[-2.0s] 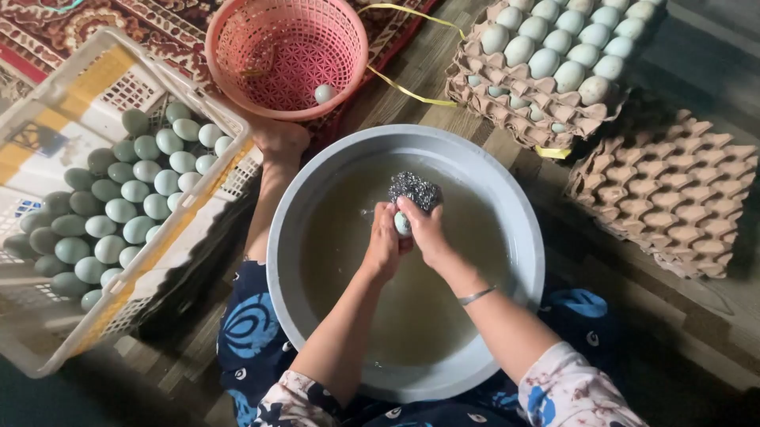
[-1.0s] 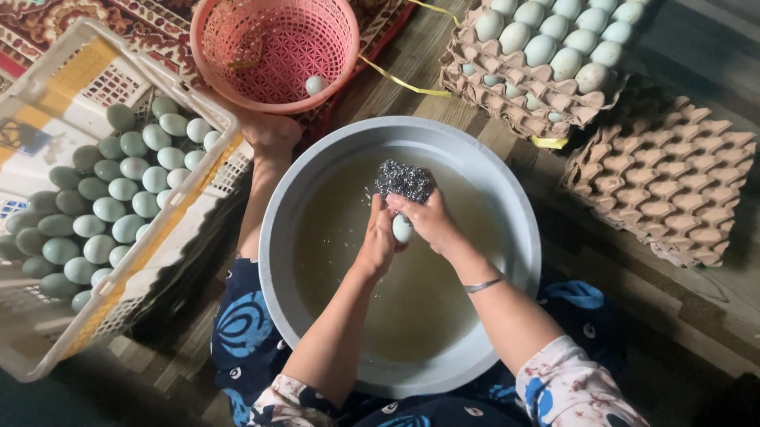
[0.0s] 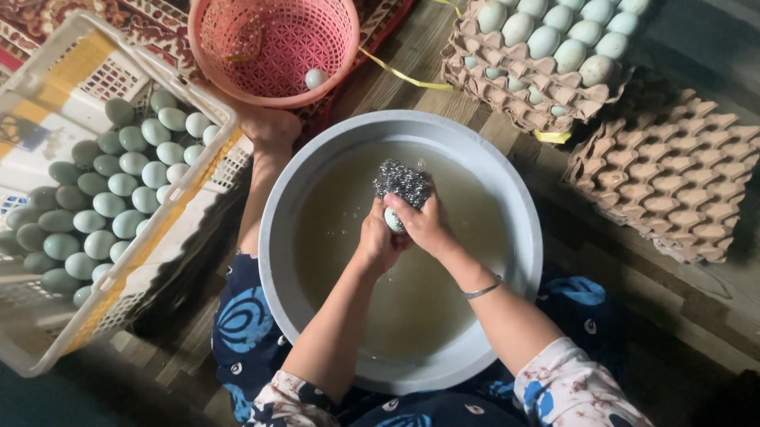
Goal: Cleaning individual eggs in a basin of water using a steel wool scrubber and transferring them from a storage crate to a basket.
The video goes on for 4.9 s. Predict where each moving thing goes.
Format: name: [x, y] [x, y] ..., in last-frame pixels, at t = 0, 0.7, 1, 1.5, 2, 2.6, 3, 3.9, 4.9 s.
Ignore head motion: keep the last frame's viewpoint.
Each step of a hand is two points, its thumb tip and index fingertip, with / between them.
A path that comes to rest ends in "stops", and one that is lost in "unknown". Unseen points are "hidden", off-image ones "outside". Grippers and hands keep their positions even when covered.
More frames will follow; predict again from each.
steel wool scrubber: [404, 183] [420, 177] [411, 178] [410, 180] [413, 173] [406, 179] [422, 168] [395, 188] [399, 186]
pale blue-green egg: [395, 218] [383, 202] [395, 211] [395, 214] [397, 211] [393, 216] [392, 212] hidden hidden
left hand: [385, 201]/[398, 206] [369, 185]/[392, 197] [382, 192]/[395, 197] [382, 193]/[396, 198] [387, 193]/[399, 197] [391, 189]/[401, 187] [383, 190]/[403, 205] [372, 191]/[401, 193] [363, 178]/[396, 190]
right hand: [390, 193]/[405, 182] [401, 186]/[431, 166] [396, 185]/[419, 170] [394, 194]/[416, 182] [395, 178]/[403, 178] [391, 190]/[408, 176] [399, 185]/[430, 158] [381, 207]/[411, 175] [388, 202]/[414, 170]

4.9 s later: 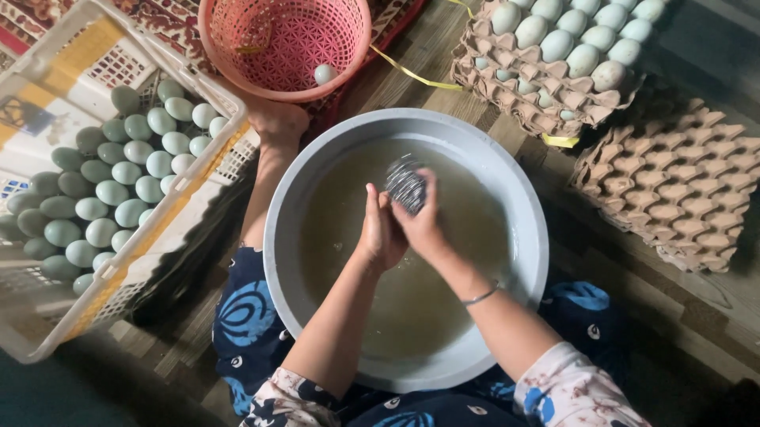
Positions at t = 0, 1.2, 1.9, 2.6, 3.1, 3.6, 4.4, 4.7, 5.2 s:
steel wool scrubber: [405, 185] [413, 178] [426, 172] [441, 174] [448, 169] [443, 172] [440, 189] stops
pale blue-green egg: hidden [389, 201] [412, 219] [400, 204] [417, 219] hidden hidden hidden [144, 100]
left hand: [369, 176]/[402, 189] [378, 183]/[398, 190] [412, 196]/[420, 203] [420, 231]/[409, 202] [424, 245]/[433, 224] [276, 145]/[257, 108] [148, 83]/[103, 80] [149, 84]/[116, 92] [146, 97]/[115, 98]
right hand: [393, 201]/[421, 170] [399, 195]/[432, 168] [399, 177]/[444, 162] [430, 190]/[453, 160] [434, 184]/[458, 157] [429, 190]/[452, 163] [427, 203]/[445, 175] stops

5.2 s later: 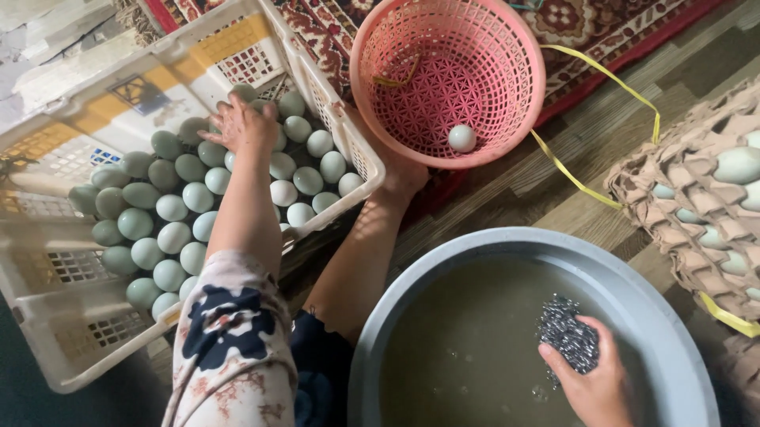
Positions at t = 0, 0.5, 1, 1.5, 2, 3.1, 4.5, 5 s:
steel wool scrubber: [569, 338] [515, 353] [522, 346] [529, 338] [536, 330] [567, 322] [576, 340] [575, 357]
pale blue-green egg: hidden hidden hidden hidden [496, 333] [525, 357] [539, 385] [532, 381]
left hand: [267, 109]/[236, 101] [483, 323]/[501, 300] [435, 334]/[433, 324] [450, 352]/[446, 332] [485, 316]/[511, 319] [519, 328]/[532, 343] [538, 361]/[546, 375] [538, 348]/[553, 373]
right hand: [546, 350]/[578, 324] [497, 374]/[512, 334] [476, 382]/[478, 380] [481, 418]/[481, 362] [536, 352]/[544, 319] [550, 333]/[594, 319] [546, 348]/[577, 331] [548, 371]/[600, 345]

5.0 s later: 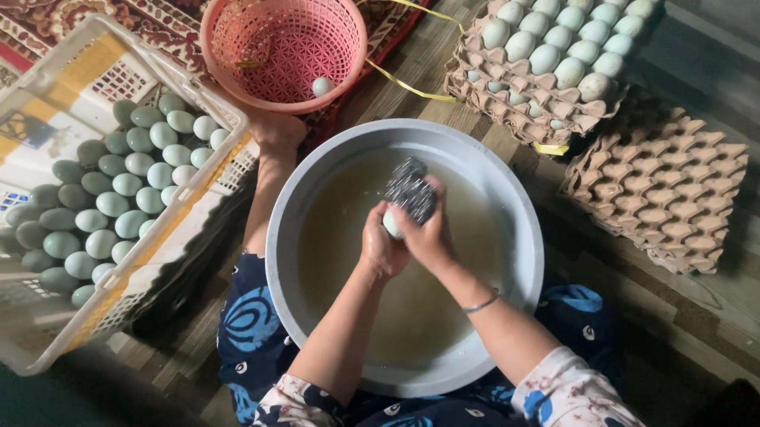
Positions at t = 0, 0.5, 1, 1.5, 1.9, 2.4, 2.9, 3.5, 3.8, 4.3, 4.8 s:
steel wool scrubber: [411, 191] [395, 203] [415, 181] [401, 197] [405, 189] [418, 191] [396, 197] [389, 203] [403, 193] [400, 191] [412, 183]
left hand: [390, 198]/[402, 209] [390, 200]/[406, 201] [392, 204]/[399, 209] [389, 195]/[400, 203] [391, 204]/[396, 210] [376, 199]/[381, 211] [391, 198]/[416, 205] [389, 197]/[400, 202] [396, 203]/[396, 210] [395, 201]/[402, 202] [390, 195]/[402, 207]
right hand: [395, 206]/[426, 178] [381, 223]/[409, 186] [401, 190]/[425, 171] [385, 217]/[413, 181] [392, 205]/[415, 178] [415, 210]/[425, 172] [385, 208]/[408, 181] [379, 221]/[402, 186] [391, 207]/[418, 179] [389, 205]/[412, 178] [399, 193]/[417, 179]

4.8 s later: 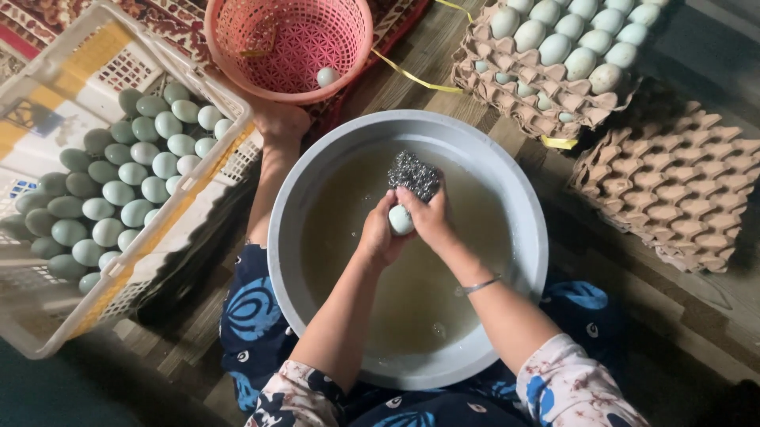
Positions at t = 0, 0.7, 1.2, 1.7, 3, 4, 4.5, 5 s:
steel wool scrubber: [414, 177] [425, 179] [397, 195] [408, 178] [431, 165] [404, 188] [422, 174] [397, 201]
left hand: [393, 189]/[405, 201] [383, 193]/[401, 187] [378, 186]/[395, 183] [390, 193]/[402, 199] [398, 194]/[405, 195] [392, 197]/[405, 188] [398, 196]/[406, 202] [395, 191]/[410, 196]
right hand: [402, 187]/[420, 173] [419, 203]/[439, 166] [385, 209]/[410, 175] [397, 188]/[421, 166] [410, 177]/[446, 152] [391, 202]/[415, 175] [400, 184]/[417, 183] [384, 217]/[407, 181]

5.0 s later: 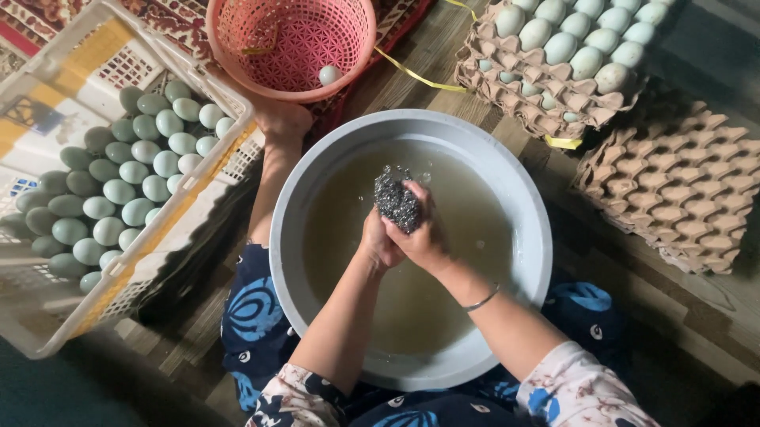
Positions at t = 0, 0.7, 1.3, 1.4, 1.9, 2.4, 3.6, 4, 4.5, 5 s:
steel wool scrubber: [398, 200] [406, 187] [396, 199] [405, 187] [419, 177] [411, 179] [400, 197] [410, 181] stops
right hand: [384, 217]/[408, 180] [391, 205]/[418, 173] [382, 219]/[406, 178] [391, 205]/[417, 173] [406, 191]/[412, 180] [396, 193]/[412, 172] [386, 208]/[416, 177] [400, 191]/[418, 173] stops

